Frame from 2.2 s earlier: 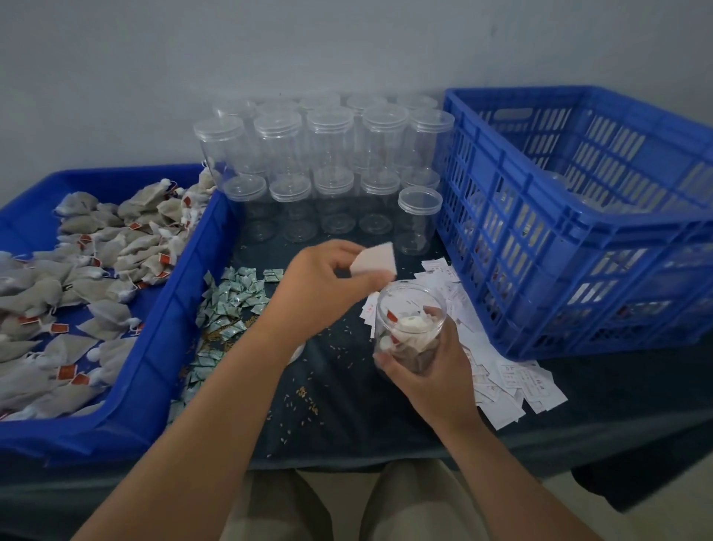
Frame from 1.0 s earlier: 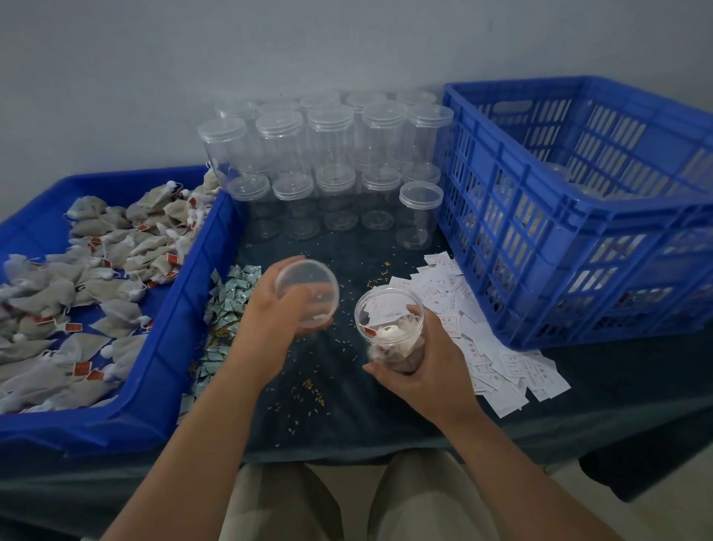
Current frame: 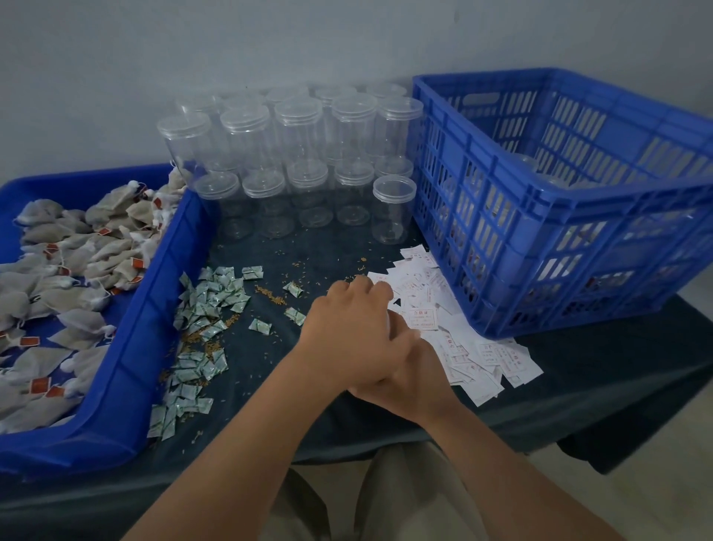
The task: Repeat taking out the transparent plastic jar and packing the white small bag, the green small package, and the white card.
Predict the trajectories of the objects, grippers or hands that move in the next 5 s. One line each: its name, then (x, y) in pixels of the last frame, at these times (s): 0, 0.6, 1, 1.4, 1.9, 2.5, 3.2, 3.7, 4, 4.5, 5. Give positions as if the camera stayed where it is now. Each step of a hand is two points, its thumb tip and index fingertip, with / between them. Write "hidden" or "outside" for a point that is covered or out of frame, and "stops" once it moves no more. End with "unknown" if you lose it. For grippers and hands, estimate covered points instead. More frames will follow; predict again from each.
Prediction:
transparent plastic jar: (377, 344) (373, 351) (368, 354) (380, 340) (378, 340) (376, 346) (366, 346) (381, 326) (502, 154) (607, 99) (558, 152)
clear plastic lid: (370, 317) (369, 318) (382, 328) (385, 316) (378, 315) (380, 324) (372, 322) (381, 288) (571, 61) (660, 32) (558, 115)
left hand: (416, 330)/(387, 294) (403, 309)/(375, 299) (404, 333)/(421, 322) (408, 318)/(402, 304) (420, 322)/(392, 292) (428, 335)/(390, 303) (395, 338)/(402, 297) (409, 253)/(408, 245) (582, 0)/outside (560, 158)/(520, 181) (567, 158)/(520, 182)
right hand: (338, 373)/(361, 320) (345, 372)/(362, 368) (344, 372)/(367, 366) (345, 364)/(358, 322) (344, 368)/(357, 341) (343, 379)/(351, 336) (348, 372)/(361, 326) (354, 321)/(365, 266) (468, 169)/(498, 87) (591, 90)/(656, 42) (554, 153)/(567, 150)

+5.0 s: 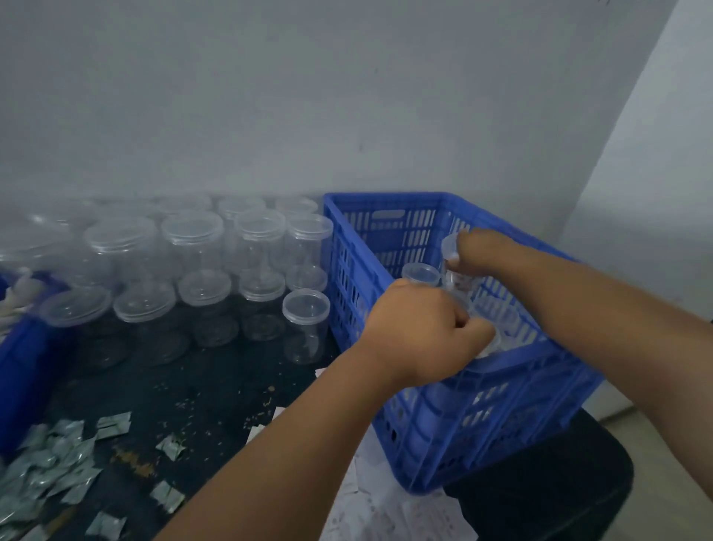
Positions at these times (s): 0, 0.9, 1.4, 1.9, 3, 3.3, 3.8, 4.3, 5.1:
transparent plastic jar: (305, 328) (305, 328) (305, 328) (295, 333) outside outside outside outside outside
clear plastic lid: (305, 306) (305, 306) (305, 306) (297, 304) outside outside (86, 527) outside outside
left hand: (470, 316)/(428, 339) (391, 303)/(412, 289) (166, 456)/(165, 474) (166, 455)/(158, 480) (186, 501)/(156, 480) outside/(144, 442) (79, 519)/outside outside outside
right hand: (457, 272)/(467, 269) (358, 329)/(353, 281) (266, 371)/(311, 349) (265, 337)/(311, 324) outside/(185, 505) outside/(193, 496) outside/(191, 499) outside/(158, 534) outside

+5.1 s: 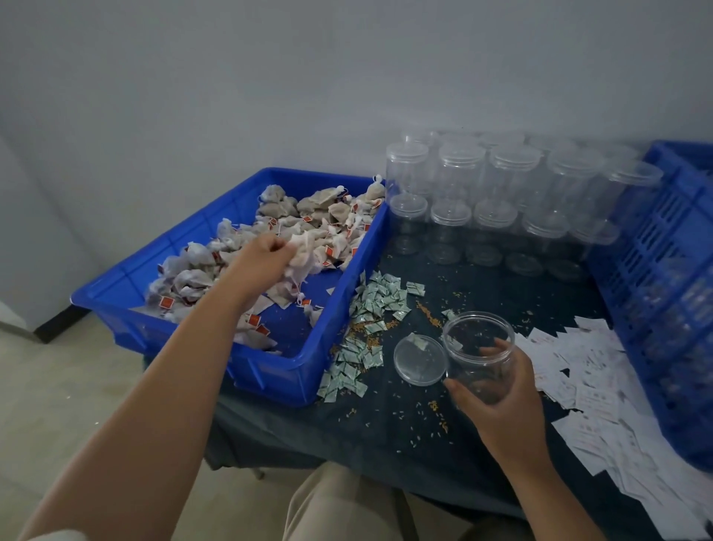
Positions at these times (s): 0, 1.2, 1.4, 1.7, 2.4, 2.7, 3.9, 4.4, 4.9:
bunch of small white bags: (299, 257) (469, 322) (470, 321) (493, 382) (477, 378) (477, 380) (476, 388) stops
bunch of small white bags: hidden hidden hidden hidden (260, 334) (267, 331) (469, 358) stops
small white bag: hidden hidden hidden hidden (285, 290) (285, 290) hidden (302, 278) (458, 304)
left hand: (296, 244)/(299, 256) (496, 300)/(482, 300) (505, 284)/(493, 288) (471, 256)/(483, 267) (262, 321)/(257, 314) (270, 336)/(258, 330) (379, 231)/(384, 235) (314, 285)/(307, 276) (466, 300)/(461, 289)
right hand: (445, 392)/(487, 343) (451, 378)/(493, 339) (454, 381)/(491, 343) (454, 380)/(495, 343) (448, 388)/(478, 351) (448, 389)/(477, 351) (448, 390)/(482, 343) (451, 383)/(476, 340) (439, 395)/(472, 346)

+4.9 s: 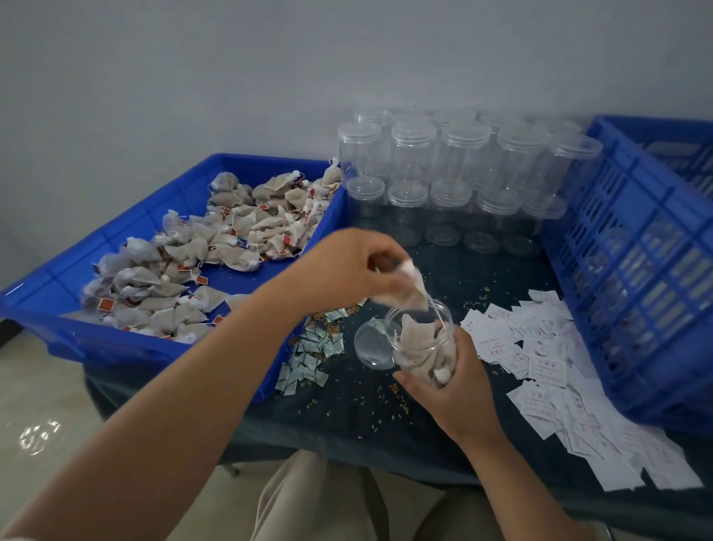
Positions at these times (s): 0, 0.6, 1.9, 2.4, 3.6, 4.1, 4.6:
transparent plastic jar: (421, 342) (426, 340) (514, 373) (512, 370) (506, 369) (492, 375) (481, 379)
clear plastic lid: (377, 344) (377, 344) (377, 344) (377, 344) (377, 344) (388, 338) (493, 348)
small white bag: (409, 284) (425, 332) (514, 356) (511, 355) (505, 365) (490, 380) hidden
small green packet: hidden hidden (512, 396) (511, 397) (504, 400) (491, 405) hidden
white card: hidden hidden hidden (483, 318) (500, 354) (488, 358) (471, 386)
left hand: (415, 280)/(410, 269) (321, 333)/(333, 331) (479, 336)/(481, 317) (480, 335)/(473, 334) (514, 351)/(499, 322) (401, 351)/(385, 313) (521, 365)/(523, 314)
right hand: (394, 377)/(427, 326) (397, 368)/(432, 325) (484, 382)/(521, 346) (485, 380)/(528, 335) (476, 381)/(512, 344) (466, 398)/(499, 354) (448, 406)/(483, 356)

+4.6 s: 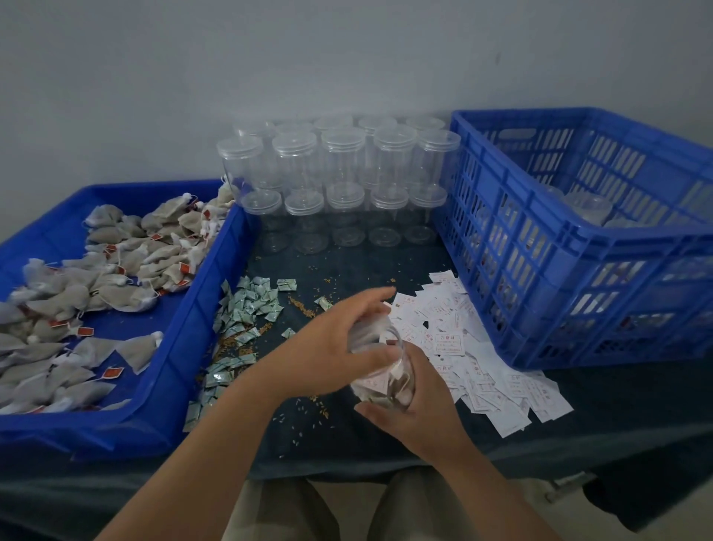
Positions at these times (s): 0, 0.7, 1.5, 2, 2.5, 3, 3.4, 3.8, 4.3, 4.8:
transparent plastic jar: (382, 368) (395, 376) (383, 375) (381, 384) (388, 383) (394, 389) (390, 365) (400, 376) (393, 376) (612, 150)
clear plastic lid: (374, 339) (390, 348) (384, 349) (380, 352) (393, 354) (398, 359) (389, 341) (397, 349) (397, 344) (704, 104)
left hand: (401, 349)/(403, 300) (419, 356)/(422, 341) (407, 374)/(434, 326) (408, 382)/(426, 344) (416, 378)/(427, 344) (426, 376)/(423, 373) (372, 365)/(359, 297) (430, 362)/(422, 332) (434, 318)/(427, 289) (535, 85)/(532, 84)
right hand: (355, 402)/(382, 346) (361, 404)/(382, 356) (357, 400)/(377, 345) (360, 421)/(363, 368) (362, 413)/(372, 360) (361, 415)/(359, 368) (365, 398)/(387, 339) (365, 407)/(376, 353) (365, 382)/(388, 318) (593, 170)/(689, 81)

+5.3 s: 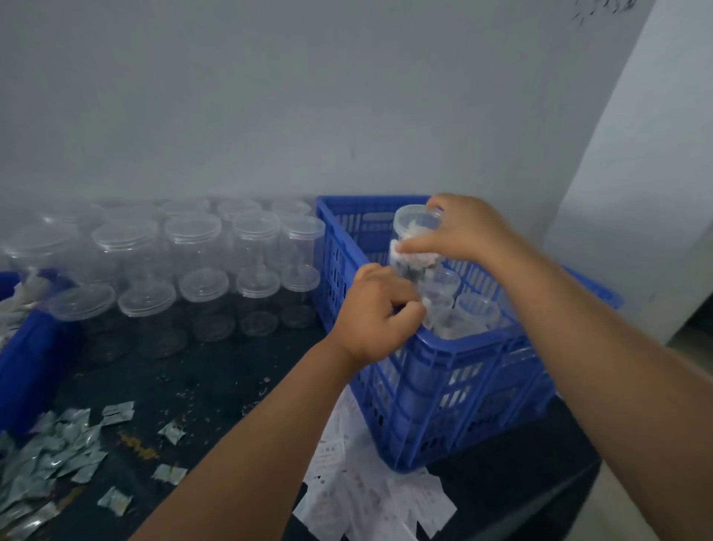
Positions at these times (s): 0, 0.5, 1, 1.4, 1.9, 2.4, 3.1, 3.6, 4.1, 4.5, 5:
transparent plastic jar: (135, 262) (135, 262) (135, 262) (135, 262) (135, 262) (135, 262) (67, 278) (175, 503) (196, 492) (203, 481) (245, 443)
clear plastic lid: (126, 233) (126, 233) (126, 233) (126, 233) (126, 233) (126, 233) (65, 240) (168, 476) (170, 474) (163, 464) (110, 512)

